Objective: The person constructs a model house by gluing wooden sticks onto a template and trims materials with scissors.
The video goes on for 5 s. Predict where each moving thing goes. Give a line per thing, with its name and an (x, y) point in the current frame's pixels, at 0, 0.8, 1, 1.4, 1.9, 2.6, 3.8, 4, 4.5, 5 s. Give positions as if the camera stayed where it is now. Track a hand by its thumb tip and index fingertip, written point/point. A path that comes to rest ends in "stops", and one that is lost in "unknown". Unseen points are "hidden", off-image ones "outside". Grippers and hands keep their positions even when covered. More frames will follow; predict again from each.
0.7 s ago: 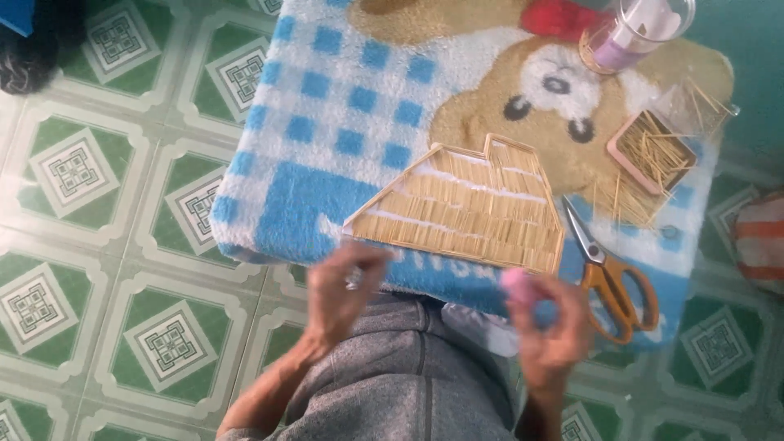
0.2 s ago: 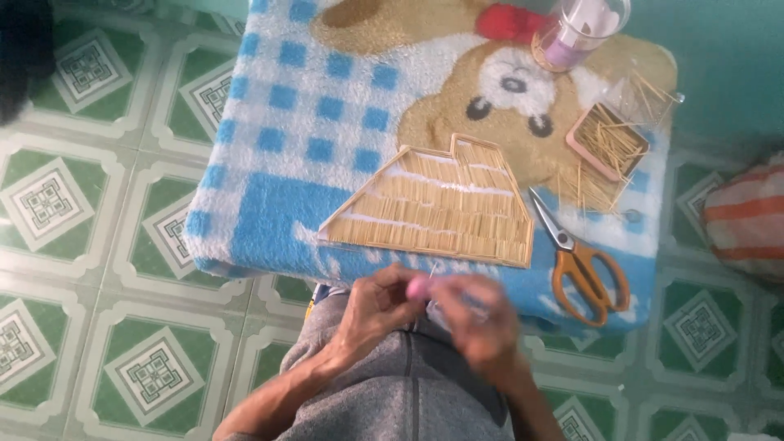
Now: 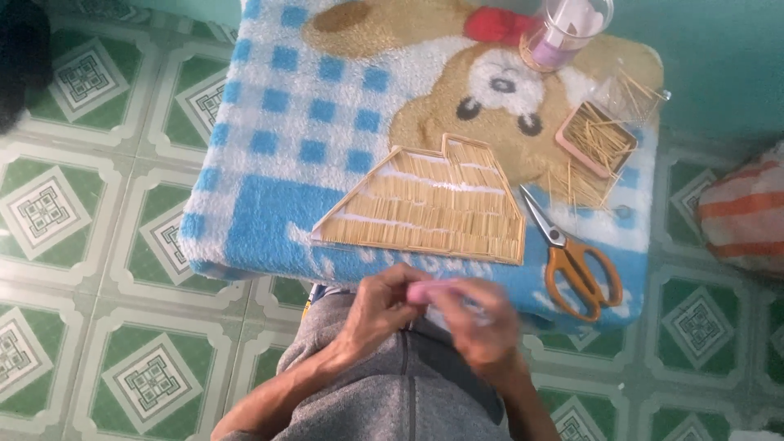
small pink block: (423, 292) (508, 271) (508, 271) (543, 275) (459, 267) (563, 228) (553, 233) stops
left hand: (420, 308)/(431, 288) (327, 257)/(331, 243) (328, 253)/(337, 239) (327, 248)/(328, 243) (429, 307)/(437, 294) (427, 308)/(427, 301) (445, 304)/(439, 301) (440, 301)/(437, 292) (450, 310)/(449, 306) (437, 310)/(439, 298)
right hand: (435, 296)/(431, 291) (522, 284)/(522, 272) (523, 287)/(522, 275) (545, 289)/(556, 277) (472, 290)/(468, 275) (559, 244)/(572, 232) (452, 311)/(453, 302) (457, 310)/(459, 303) (441, 303)/(452, 291) (541, 252)/(562, 231)

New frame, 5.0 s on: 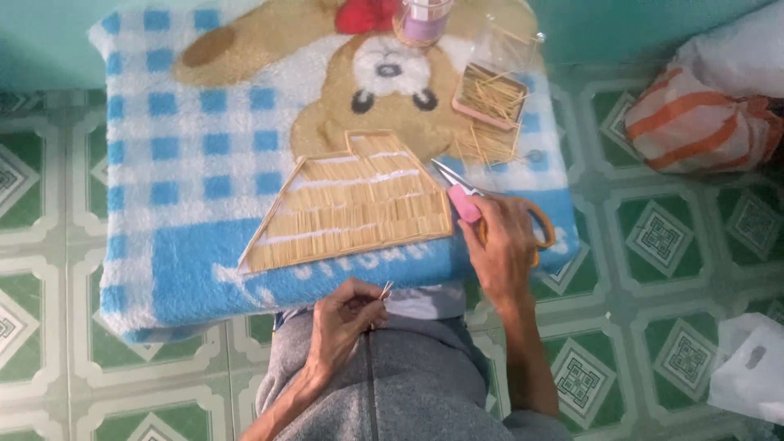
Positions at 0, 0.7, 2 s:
small pink block: (464, 203) (371, 291) (463, 211)
small bunch of thin wooden sticks: (385, 294) hidden (401, 289)
left hand: (383, 309)/(382, 298) (384, 311)/(385, 300) (401, 303)/(399, 295)
right hand: (462, 225)/(471, 201) (387, 309)/(377, 292) (392, 301)/(396, 282)

